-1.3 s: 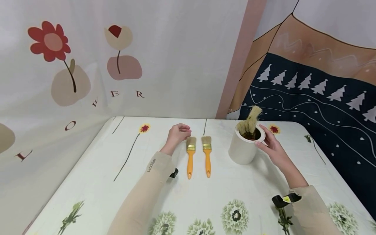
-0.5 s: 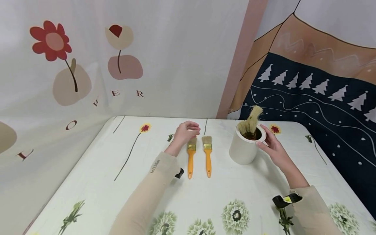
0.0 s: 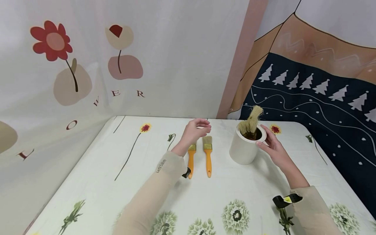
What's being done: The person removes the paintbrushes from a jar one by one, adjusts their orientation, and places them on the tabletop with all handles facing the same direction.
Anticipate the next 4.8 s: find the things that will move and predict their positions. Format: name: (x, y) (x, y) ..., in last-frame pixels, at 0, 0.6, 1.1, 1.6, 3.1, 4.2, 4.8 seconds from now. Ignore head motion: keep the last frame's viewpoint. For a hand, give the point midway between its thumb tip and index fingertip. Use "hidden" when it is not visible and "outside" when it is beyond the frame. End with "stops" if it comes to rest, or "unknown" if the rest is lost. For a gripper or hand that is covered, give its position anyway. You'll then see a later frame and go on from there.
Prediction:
narrow orange-handled paintbrush: (253, 121) (253, 121) (253, 121) (253, 121) (248, 118) (243, 120) (241, 124)
left hand: (205, 126) (222, 125) (233, 125) (238, 125) (247, 125) (245, 125) (237, 119)

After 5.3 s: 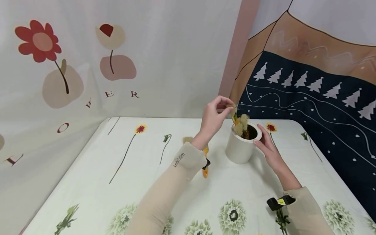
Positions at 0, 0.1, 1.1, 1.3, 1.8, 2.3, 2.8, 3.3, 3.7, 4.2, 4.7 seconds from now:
narrow orange-handled paintbrush: (236, 119) (233, 117) (203, 110) (194, 113) (179, 121) (172, 128) (168, 138) (168, 147) (170, 152) (172, 155) (173, 156)
left hand: (228, 105) (225, 102) (185, 92) (177, 96) (162, 103) (157, 109) (155, 116) (160, 124) (163, 130) (166, 135) (168, 137)

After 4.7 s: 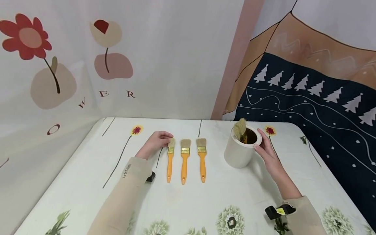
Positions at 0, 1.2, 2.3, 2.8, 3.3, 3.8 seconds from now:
left hand: (166, 139) (165, 133) (170, 128) (175, 126) (183, 125) (193, 126)

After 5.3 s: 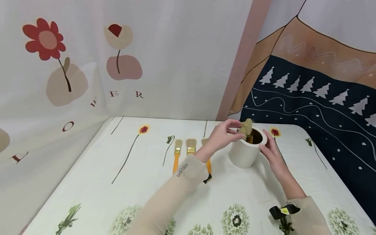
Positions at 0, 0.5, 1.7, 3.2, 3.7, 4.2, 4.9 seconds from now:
medium orange-handled paintbrush: (244, 133) (248, 136) (247, 131) (214, 121) (202, 124) (192, 127) (180, 132)
left hand: (239, 131) (245, 135) (241, 119) (204, 103) (193, 106) (183, 110) (172, 114)

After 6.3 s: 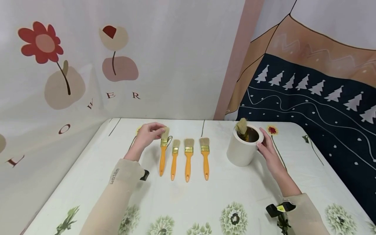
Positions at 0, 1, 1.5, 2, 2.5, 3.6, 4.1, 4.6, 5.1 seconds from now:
medium orange-handled paintbrush: (163, 151) (162, 157) (159, 160) stops
left hand: (159, 129) (159, 140) (158, 139) (156, 136) (157, 134) (161, 129) (166, 128) (171, 126) (177, 124)

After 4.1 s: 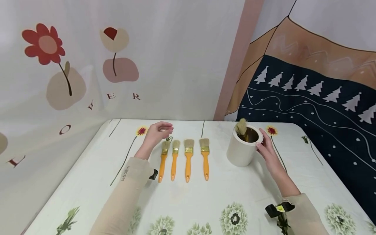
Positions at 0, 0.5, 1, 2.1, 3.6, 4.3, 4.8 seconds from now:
wide orange-handled paintbrush: (242, 130) (242, 130) (242, 130) (242, 130) (244, 133) (248, 135) (248, 128)
left hand: (167, 128) (171, 127) (177, 124) (200, 122) (241, 132) (243, 132) (241, 119)

